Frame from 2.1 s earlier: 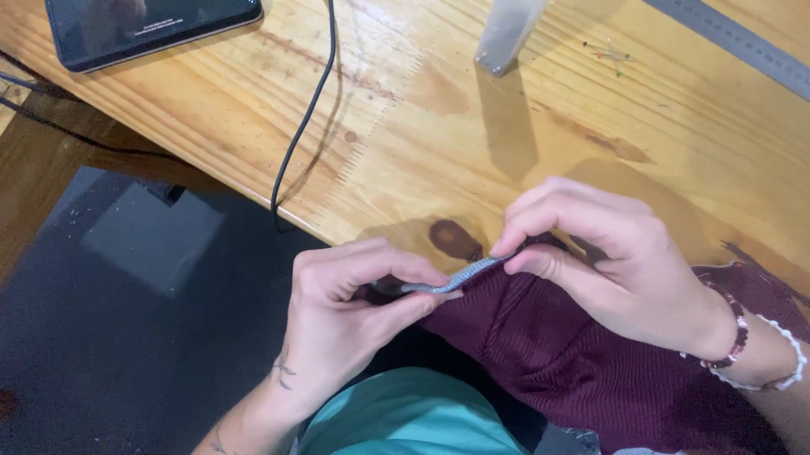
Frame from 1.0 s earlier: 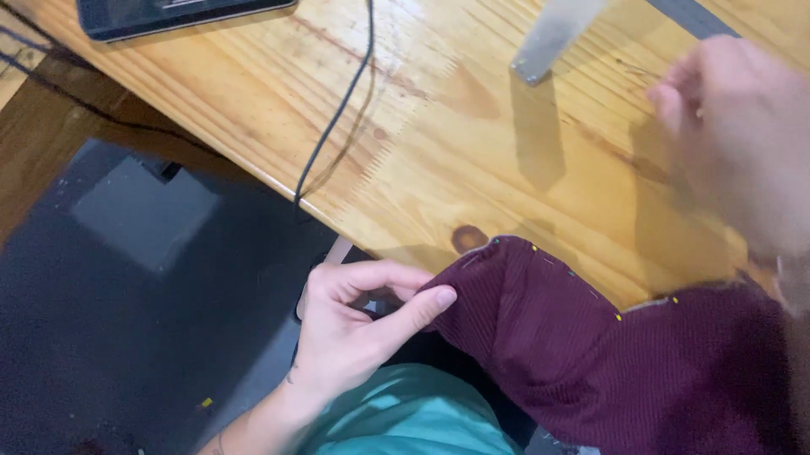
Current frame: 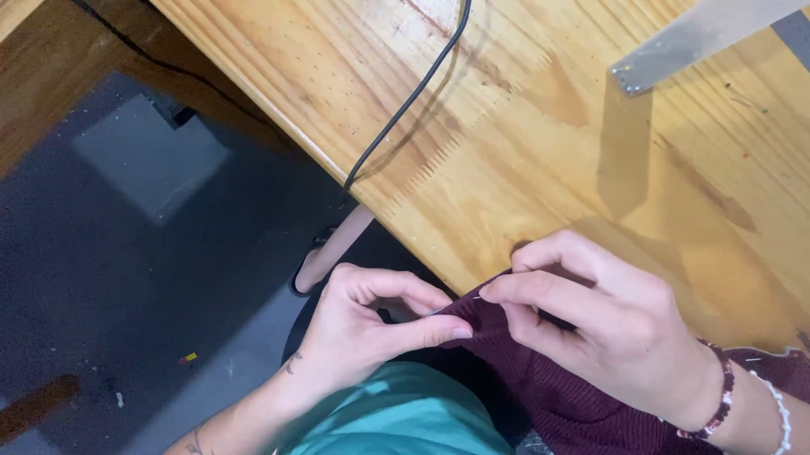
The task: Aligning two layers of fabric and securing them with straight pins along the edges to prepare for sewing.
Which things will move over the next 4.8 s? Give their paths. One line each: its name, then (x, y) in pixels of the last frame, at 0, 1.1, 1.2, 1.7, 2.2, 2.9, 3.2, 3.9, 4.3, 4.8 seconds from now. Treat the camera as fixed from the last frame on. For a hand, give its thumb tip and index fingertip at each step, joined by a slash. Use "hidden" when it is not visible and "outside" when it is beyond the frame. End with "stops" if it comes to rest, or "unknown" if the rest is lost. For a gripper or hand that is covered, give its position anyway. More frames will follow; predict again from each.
maroon garment with grey lining: (589, 415) (632, 454) outside outside outside outside outside (684, 453) (604, 441) (575, 441)
straight pin: (478, 297) (493, 317) (496, 321) hidden hidden hidden hidden hidden hidden hidden
left hand: (465, 335)/(461, 318) (473, 334)/(487, 325) (478, 337)/(491, 327) (536, 347)/(537, 317) (518, 344)/(527, 323) (517, 341)/(507, 327) (492, 317)/(487, 308) (484, 312)/(475, 303) (455, 309)/(454, 301) (440, 315)/(444, 309)
right hand: (506, 298)/(491, 291) (509, 305)/(503, 304) (506, 319)/(507, 311) (574, 332)/(571, 302) (572, 329)/(570, 306) (582, 325)/(579, 311) (584, 310)/(557, 276) (695, 197)/(712, 174) (492, 285)/(489, 275) (467, 300)/(475, 290)

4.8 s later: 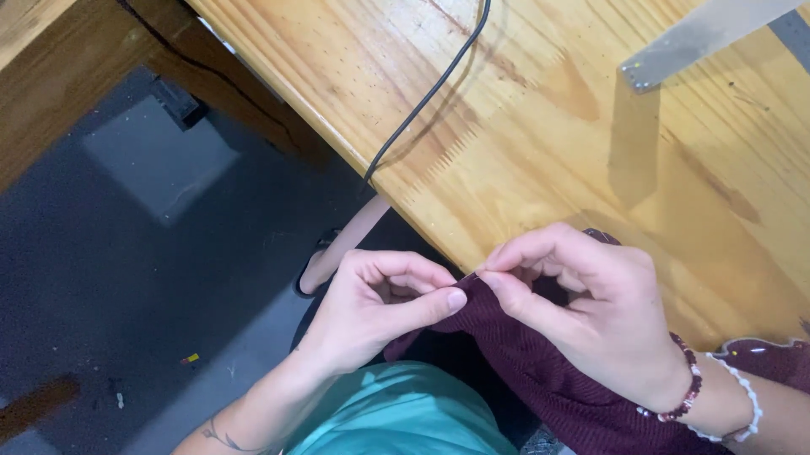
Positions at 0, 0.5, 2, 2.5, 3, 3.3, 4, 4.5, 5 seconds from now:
maroon garment with grey lining: (595, 415) (604, 426) (629, 422) (643, 427) (652, 446) (659, 453) outside outside outside
straight pin: (473, 274) (470, 284) (497, 288) (493, 313) (530, 296) (547, 295) hidden hidden hidden
left hand: (460, 297)/(463, 293) (452, 307)/(455, 291) (486, 324)/(492, 312) (484, 313)/(489, 297) (484, 264)/(470, 265) (505, 279)/(511, 257) (496, 280)/(484, 297) (498, 353)/(500, 305) (497, 326)/(489, 313)
right hand: (488, 282)/(495, 272) (485, 291)/(486, 283) (509, 299)/(514, 299) (525, 300)/(497, 287) (529, 302)/(536, 281) (549, 300)/(558, 286) (558, 294)/(570, 279) (576, 320)/(568, 302) (553, 333)/(553, 317)

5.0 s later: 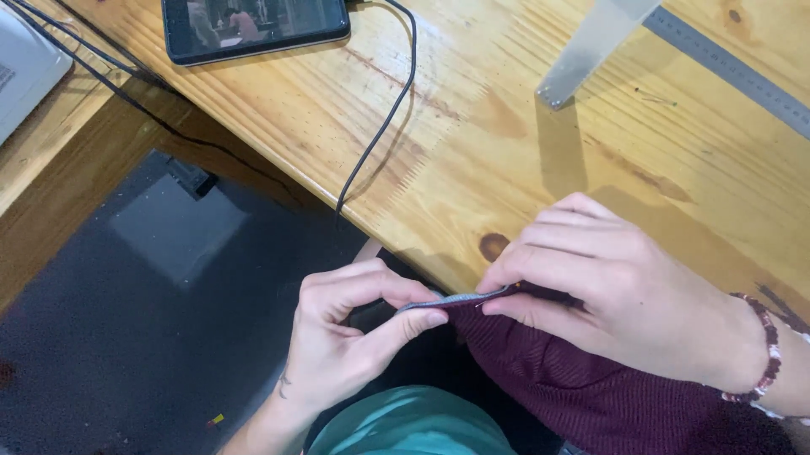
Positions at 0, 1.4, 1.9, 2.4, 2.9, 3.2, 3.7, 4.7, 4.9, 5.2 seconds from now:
maroon garment with grey lining: (626, 407) (606, 370) (528, 368) (515, 361) (507, 367) (508, 367) (511, 367) (534, 375) (577, 354) (592, 358)
straight pin: hidden hidden (398, 265) (394, 266) (387, 268) (388, 268) (397, 276) (418, 291) (440, 292) (444, 289)
left hand: (446, 315)/(438, 305) (416, 272)/(419, 271) (399, 282)/(402, 278) (397, 286)/(393, 279) (380, 286)/(370, 281) (379, 295)/(381, 285) (388, 300)/(391, 283) (405, 304)/(411, 291) (403, 302)/(403, 285) (399, 308)/(404, 292)
right hand: (489, 312)/(487, 299) (659, 135)/(627, 122) (420, 265)/(409, 263) (416, 267)/(407, 267) (406, 277)/(412, 265) (407, 276)/(427, 268) (423, 257)/(435, 270) (441, 296)/(436, 279) (575, 213)/(555, 200) (647, 91)/(662, 89)

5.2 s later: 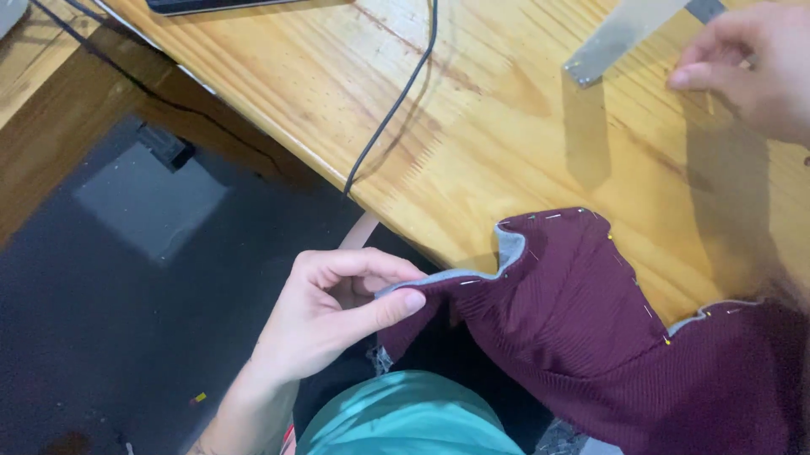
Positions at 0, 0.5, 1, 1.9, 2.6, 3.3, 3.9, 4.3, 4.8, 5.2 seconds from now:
maroon garment with grey lining: (633, 360) (536, 247) (546, 269) (662, 370) (679, 289) (690, 275) (679, 273) (674, 271) (650, 274) (649, 273)
straight pin: (468, 282) (436, 281) hidden hidden hidden hidden hidden hidden hidden hidden
straight pin: hidden hidden hidden hidden (502, 267) (497, 262) (488, 274) (488, 261) (460, 266) (460, 269)
left hand: (419, 302)/(425, 284) (392, 288)/(396, 283) (365, 261)/(369, 247) (459, 288)/(468, 278) (477, 293)/(467, 285) (455, 284)/(456, 274) (462, 282)/(455, 281) (450, 277)/(454, 281) (451, 291)/(454, 284) (451, 290)/(456, 282)
right hand: (668, 74)/(684, 72) (464, 357)/(465, 373) (391, 384)/(387, 379) (689, 222)/(696, 202) (526, 265)/(520, 262) (523, 264)/(519, 254) (508, 278)/(504, 267) (508, 265)/(504, 256) (478, 271)/(479, 262) (477, 272)/(479, 267)

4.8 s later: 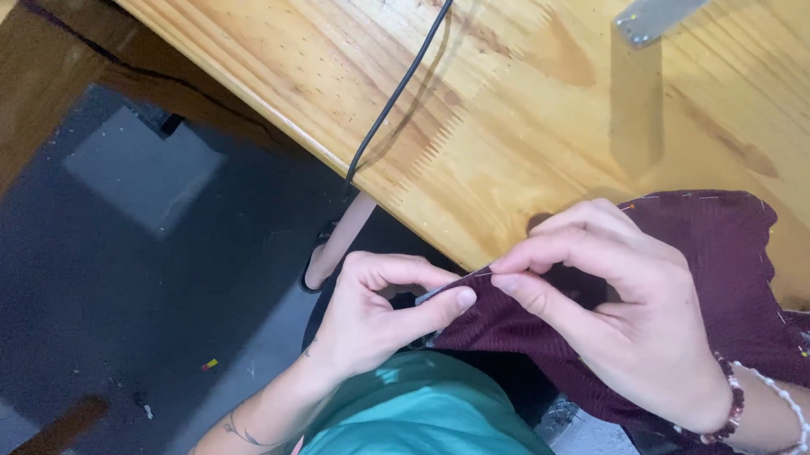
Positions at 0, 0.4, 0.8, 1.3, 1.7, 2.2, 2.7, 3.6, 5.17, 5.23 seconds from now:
maroon garment with grey lining: (721, 297) (721, 296) (723, 304) (725, 316) (722, 316) (725, 308) (727, 302) outside outside outside
straight pin: (482, 274) (482, 278) (479, 281) (468, 282) (476, 288) (483, 292) (489, 302) hidden hidden hidden
left hand: (470, 298)/(473, 289) (470, 298)/(475, 288) (470, 299)/(473, 290) (453, 309)/(447, 292) (448, 308)/(450, 295) (459, 319)/(467, 309) (477, 324)/(483, 303) (674, 355)/(763, 316) (751, 373)/(762, 354) (778, 317)/outside
right hand: (503, 280)/(505, 270) (502, 282)/(505, 276) (495, 282)/(493, 276) (489, 286)/(495, 282) (489, 294)/(494, 290) (496, 293)/(504, 291) (498, 320)/(505, 317) outside outside (791, 407)/(794, 335)

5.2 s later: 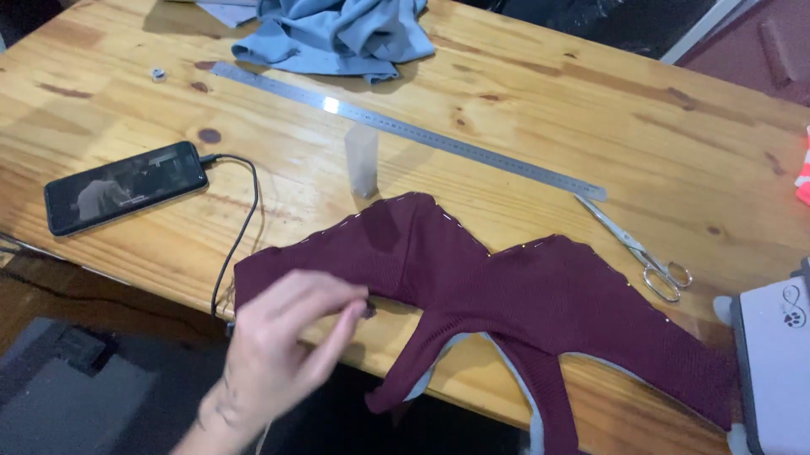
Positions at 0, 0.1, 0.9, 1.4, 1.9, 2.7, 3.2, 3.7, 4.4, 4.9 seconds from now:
maroon garment with grey lining: (481, 291) (481, 291) (481, 291) (481, 291) (481, 291) (481, 291) (481, 291) (481, 291) (441, 279) (444, 301)
translucent plastic pin container: (362, 161) (362, 161) (428, 140) (502, 164) (463, 141) (457, 104) (445, 111) (445, 111) (445, 111) hidden
small bunch of straight pins: hidden hidden hidden hidden hidden (477, 73) (500, 141) (504, 148) (504, 148) hidden
left hand: (361, 308)/(364, 300) (361, 282)/(361, 261) (445, 162)/(421, 171) (504, 185)/(509, 157) (465, 120)/(458, 130) (465, 124)/(462, 103) (455, 114)/(427, 65) (346, 334)/(342, 334) (256, 333)/(246, 326) (280, 369)/(247, 384)
right hand: (399, 403)/(380, 357) (388, 318)/(375, 288) unknown

